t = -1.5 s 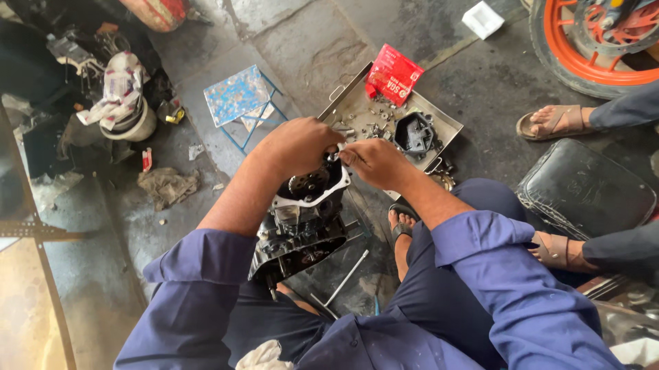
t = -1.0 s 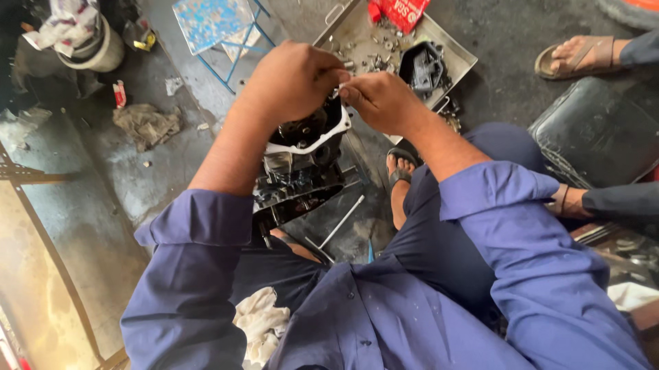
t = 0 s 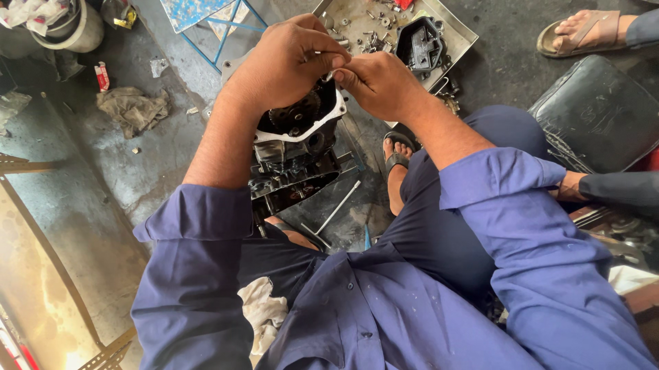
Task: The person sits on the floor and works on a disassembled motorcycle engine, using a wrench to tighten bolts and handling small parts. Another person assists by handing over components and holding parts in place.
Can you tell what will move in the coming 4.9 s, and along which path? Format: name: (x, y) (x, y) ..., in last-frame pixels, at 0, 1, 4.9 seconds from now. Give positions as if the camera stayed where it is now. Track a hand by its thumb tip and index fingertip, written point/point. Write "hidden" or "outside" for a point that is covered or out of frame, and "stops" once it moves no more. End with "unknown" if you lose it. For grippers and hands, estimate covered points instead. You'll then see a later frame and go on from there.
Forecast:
right hand: (335, 76)/(351, 81) (347, 66)/(345, 64) (393, 102)/(368, 107)

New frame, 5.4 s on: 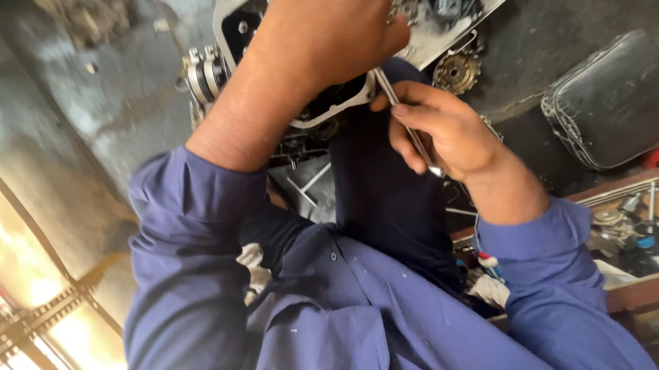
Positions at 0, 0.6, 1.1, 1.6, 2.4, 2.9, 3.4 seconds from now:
silver ring wrench: (406, 122) (402, 104) (391, 15) (377, 30) (360, 57) (371, 52) hidden
small thin metal tool: hidden hidden (243, 48) (245, 55) (244, 58) (256, 54) (246, 60)
left hand: (391, 14)/(373, 18) (299, 15)/(277, 50) (202, 31)/(242, 53) (206, 42)/(245, 60) (205, 47)/(253, 52) (212, 41)/(253, 71) (209, 49)/(253, 64)
right hand: (397, 105)/(374, 106) (401, 83)/(402, 110) (358, 51)/(361, 35) (348, 53)/(352, 43) (317, 80)/(321, 63) (312, 69)/(320, 63) (370, 8)/outside

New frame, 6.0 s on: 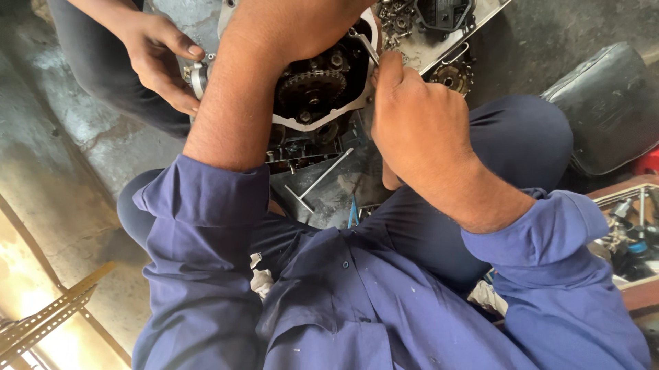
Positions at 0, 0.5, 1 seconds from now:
silver ring wrench: (375, 56) (373, 49) (371, 38)
right hand: (390, 91)/(395, 70) (383, 64)/(387, 50) (370, 49)/(376, 39)

